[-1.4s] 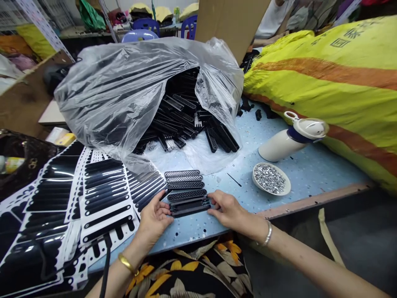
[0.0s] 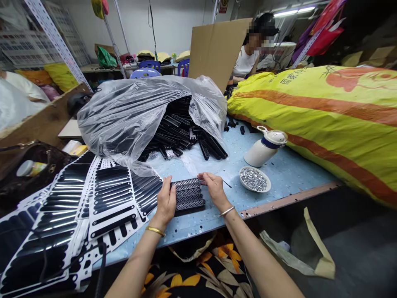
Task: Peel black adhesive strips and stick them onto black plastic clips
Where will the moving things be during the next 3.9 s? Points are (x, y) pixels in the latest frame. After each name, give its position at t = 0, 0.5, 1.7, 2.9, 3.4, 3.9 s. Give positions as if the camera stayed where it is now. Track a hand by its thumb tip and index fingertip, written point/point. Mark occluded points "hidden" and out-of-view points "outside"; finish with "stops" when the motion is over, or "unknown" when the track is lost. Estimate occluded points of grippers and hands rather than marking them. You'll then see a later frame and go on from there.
white backing sheet with black strips: (113, 199) (113, 199) (113, 195) (108, 199) (113, 223) (115, 224)
black adhesive strip: (114, 221) (114, 221) (114, 221) (117, 194) (123, 218) (131, 222)
left hand: (173, 186)/(173, 176) (171, 184)/(173, 177) (99, 230)/(106, 223) (90, 217)/(89, 213) (104, 234)/(106, 234) (110, 238)/(112, 239)
right hand: (202, 172)/(196, 177) (201, 176)/(195, 177) (192, 189)/(194, 186) (125, 185)/(136, 192) (135, 199)/(141, 197) (121, 236)/(123, 236)

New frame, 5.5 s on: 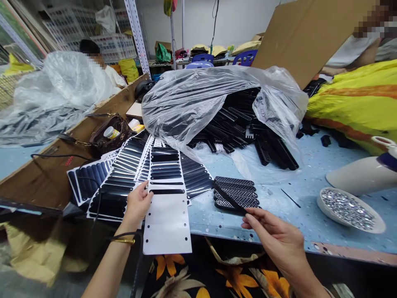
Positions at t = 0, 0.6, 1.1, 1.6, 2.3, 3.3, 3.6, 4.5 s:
black patterned plastic clip: (237, 204) (237, 204) (237, 204) (237, 204) (237, 204) (237, 204) (237, 209) (236, 217)
white backing sheet with black strips: (167, 192) (163, 192) (157, 186) (160, 174) (155, 169) stops
black adhesive strip: (230, 199) (235, 207) (238, 212) (242, 217) (233, 231) (262, 216) (248, 206) (234, 216)
left hand: (155, 191)/(152, 179) (151, 191)/(149, 184) (167, 158)/(167, 152) (166, 146)/(165, 146) (222, 218)/(210, 222) (218, 212)/(213, 205) (219, 209)/(217, 206) (216, 213)/(218, 207)
right hand: (246, 214)/(242, 211) (255, 226)/(250, 218) unknown

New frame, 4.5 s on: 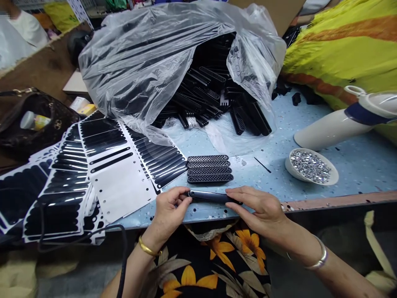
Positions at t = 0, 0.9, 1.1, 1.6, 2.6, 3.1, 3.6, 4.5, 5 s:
black adhesive strip: (208, 195) (210, 195) (210, 195) (210, 195) (210, 195) (211, 197) (213, 197) stops
left hand: (189, 197)/(192, 190) (190, 197)/(192, 188) (190, 197)/(194, 190) (190, 198)/(192, 189) (191, 197)/(192, 190) (194, 188)/(191, 192) stops

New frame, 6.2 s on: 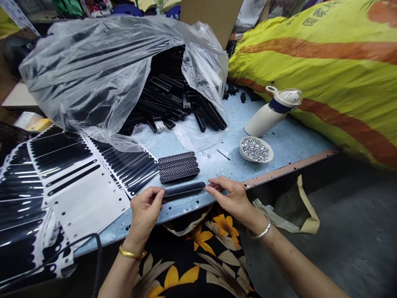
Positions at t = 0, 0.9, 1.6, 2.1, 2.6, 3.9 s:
white thermos bottle: (262, 121) (262, 121) (262, 121) (262, 121) (262, 121) (276, 101)
white and navy thermos lid: (285, 100) (285, 100) (285, 100) (285, 100) (285, 100) (328, 146)
left hand: (165, 190)/(166, 193) (196, 212)/(209, 189) (105, 215)/(107, 204) unknown
right hand: (206, 185)/(205, 182) (202, 177)/(205, 191) (208, 176)/(204, 177) (258, 175)/(268, 193) (295, 118)/(302, 125) (323, 140)/(316, 139)

